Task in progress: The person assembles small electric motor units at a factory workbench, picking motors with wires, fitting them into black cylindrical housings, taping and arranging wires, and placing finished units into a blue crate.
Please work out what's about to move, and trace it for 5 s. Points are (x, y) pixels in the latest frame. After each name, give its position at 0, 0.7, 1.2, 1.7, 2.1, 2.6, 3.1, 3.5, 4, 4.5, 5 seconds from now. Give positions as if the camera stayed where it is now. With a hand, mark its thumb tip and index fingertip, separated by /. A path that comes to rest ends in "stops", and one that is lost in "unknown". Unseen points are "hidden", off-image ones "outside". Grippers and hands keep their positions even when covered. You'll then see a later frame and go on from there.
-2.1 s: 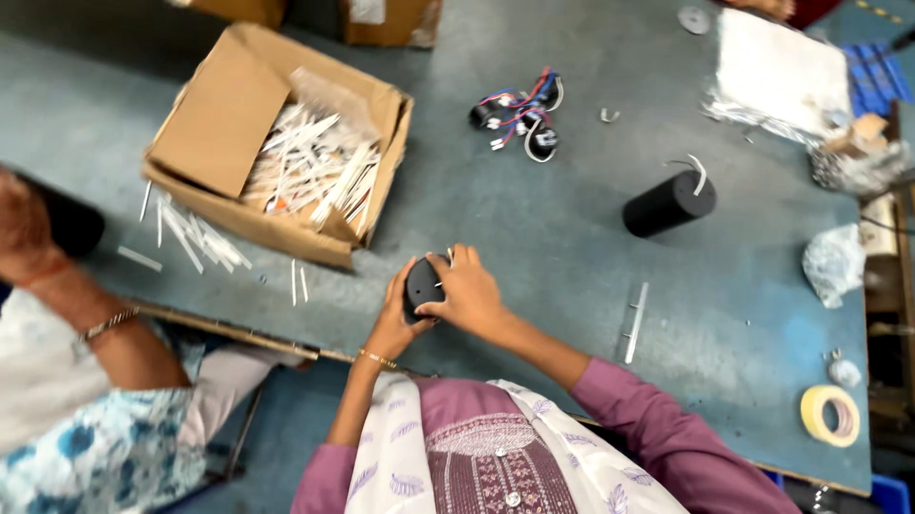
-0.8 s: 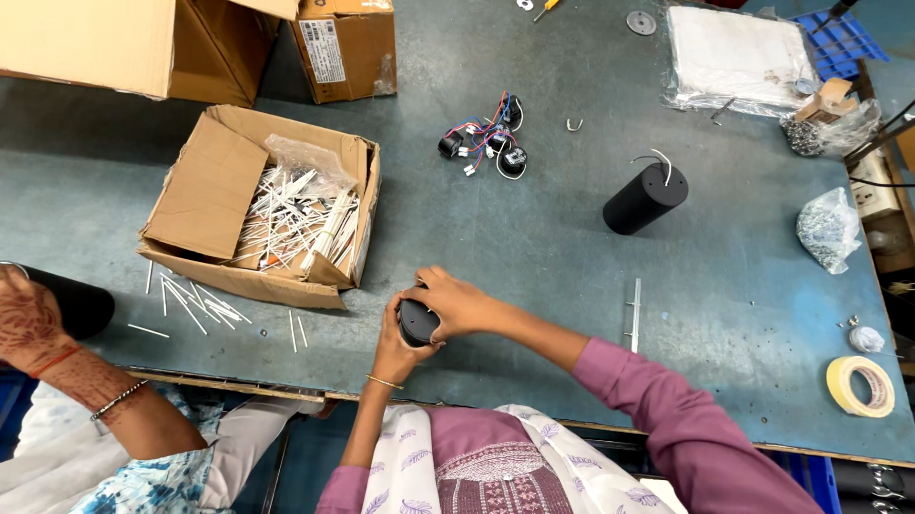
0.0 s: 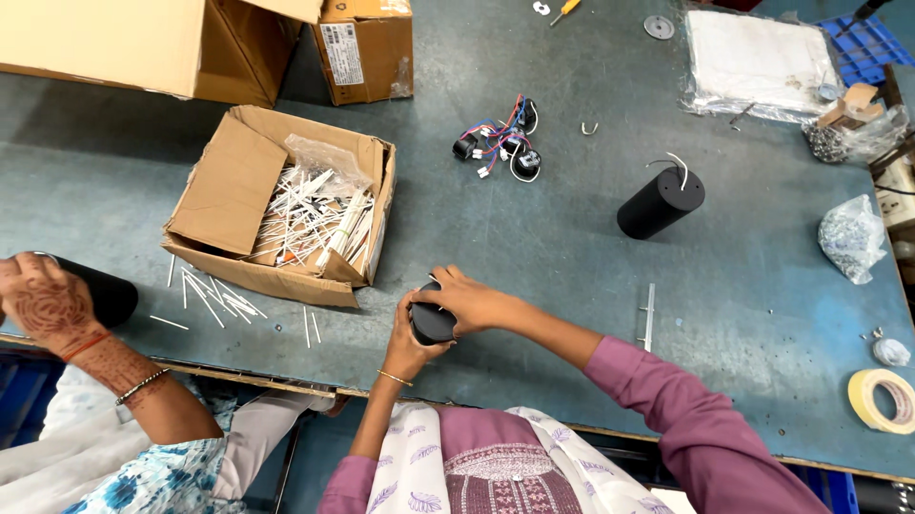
right hand: (457, 335)/(413, 296) (447, 340)/(420, 288) (457, 338)/(417, 298) (455, 340)/(421, 292) (432, 335)/(417, 285) (459, 332)/(420, 295) (441, 335)/(429, 281) (456, 334)/(422, 287) (442, 337)/(431, 275) (447, 330)/(439, 277) (454, 331)/(429, 278)

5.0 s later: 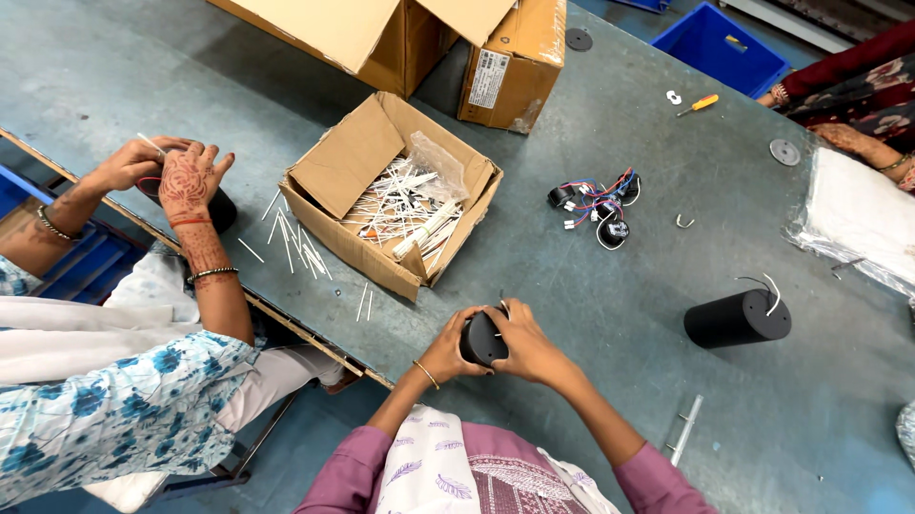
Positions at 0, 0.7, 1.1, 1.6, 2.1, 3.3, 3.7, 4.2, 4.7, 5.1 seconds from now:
flat metal strip tool with pins: (686, 430) (686, 430) (686, 430) (686, 430) (686, 430) (501, 323) (488, 325) (492, 344) (477, 352) (496, 338)
right hand: (492, 366)/(487, 307) (494, 366)/(486, 307) (482, 360)/(504, 309) (494, 368)/(487, 311) (495, 342)/(516, 303) (512, 344)/(514, 321) (497, 348)/(506, 323) (511, 339)/(495, 315) (506, 349)/(506, 325) (496, 340)/(516, 314)

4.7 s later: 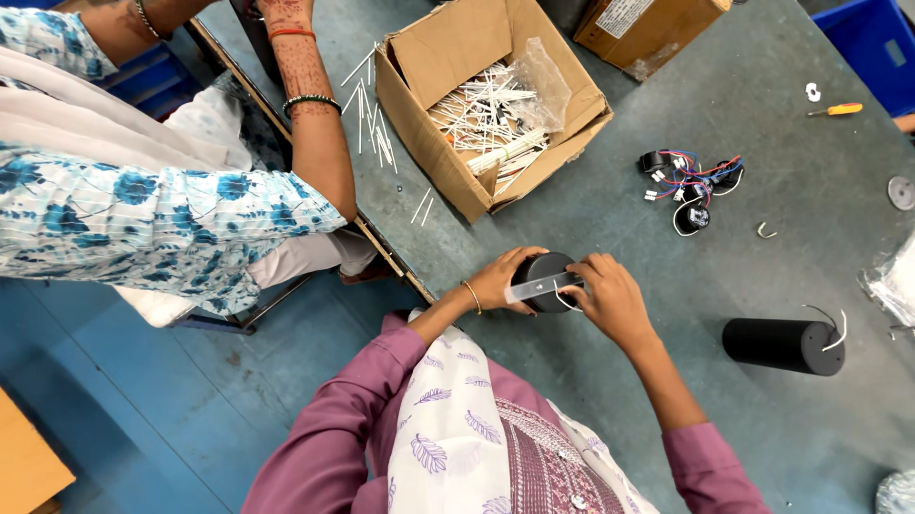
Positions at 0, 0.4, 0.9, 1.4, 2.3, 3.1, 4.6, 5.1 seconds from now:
black cylindrical housing with cap and wires: (545, 283) (539, 283) (544, 283) (547, 284) (536, 280) (634, 418) (832, 298) (856, 279)
black cylindrical housing with cap and wires: (782, 346) (782, 346) (782, 346) (782, 346) (782, 346) (782, 346) (804, 263) (804, 247)
flat metal strip tool with pins: (546, 286) (564, 281) (562, 284) (552, 287) (541, 342) (539, 328) stops
left hand: (533, 316)/(545, 252) (537, 314)/(544, 252) (534, 312)/(545, 252) (535, 315)/(546, 252) (571, 321)/(577, 254) (737, 434)/(810, 421) (873, 290)/outside (740, 329)/(769, 307)
right hand: (563, 292)/(571, 270) (554, 281)/(581, 263) (571, 291)/(561, 261) (561, 292)/(569, 269) (589, 355)/(595, 349) (718, 475)/(704, 437) (855, 319)/(901, 328) (693, 374)/(694, 366)

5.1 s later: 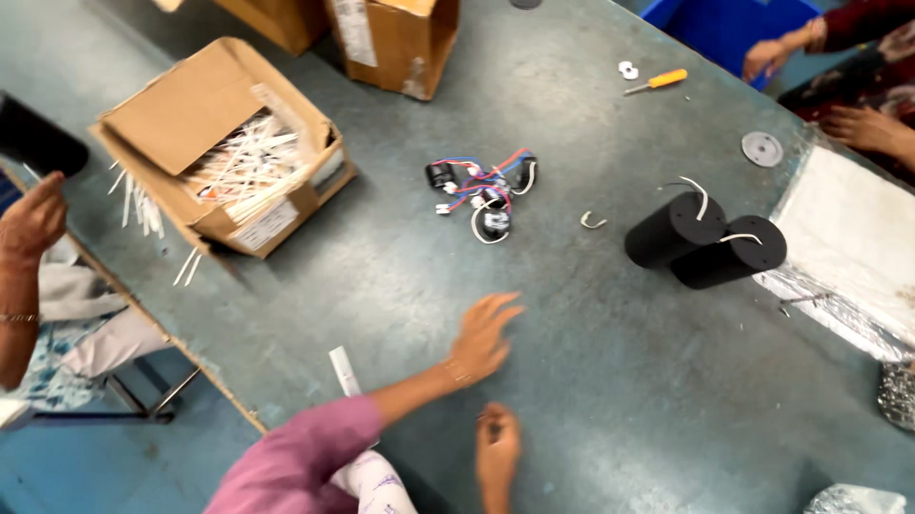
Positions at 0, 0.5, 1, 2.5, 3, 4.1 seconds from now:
flat metal strip tool with pins: (346, 376) (298, 381) (338, 399) outside (388, 289) (343, 348)
left hand: (504, 343)/(519, 307) (251, 369)/(249, 352) (297, 405)/(301, 391) (248, 286)/(253, 283) (245, 293)/(252, 290) (293, 342)/(307, 319)
right hand: (485, 410)/(491, 398) (302, 438)/(336, 407) (313, 422)/(319, 419) outside (367, 322)/(368, 320) (321, 375)/(340, 366)

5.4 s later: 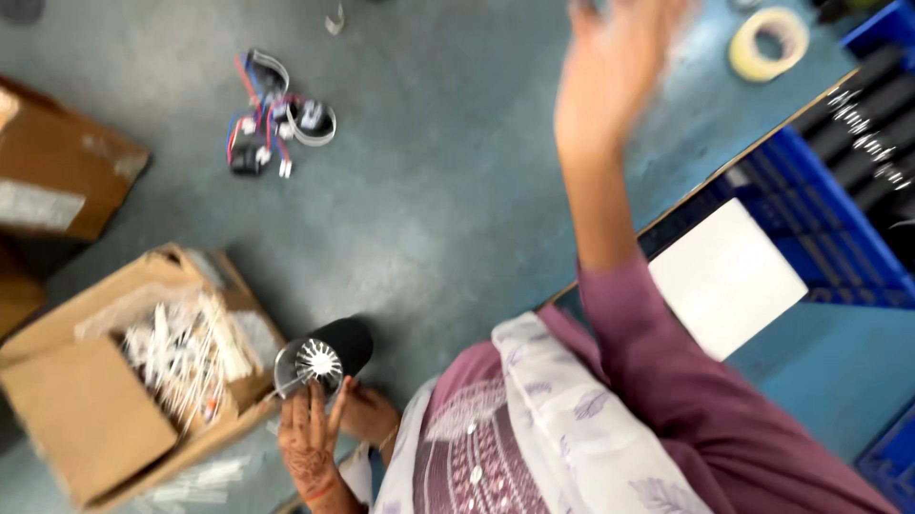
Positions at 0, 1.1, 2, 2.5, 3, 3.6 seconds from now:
open black housing with white finned insert: (323, 358) (324, 314) (304, 302) (313, 312) (323, 308) (330, 303)
small black motor with red and blue wires: (280, 114) (280, 114) (260, 96) (370, 212) (432, 291) (427, 294)
left hand: (323, 405)/(340, 379) (353, 326)/(287, 317) (339, 280)/(336, 264) (336, 285)/(333, 268) (359, 275)/(357, 270) (373, 274)/(373, 274)
right hand: (655, 5)/outside (485, 184)/(495, 190) (301, 160)/(293, 154) (438, 271)/(427, 267) (395, 242)/(388, 239) (392, 263)/(383, 262)

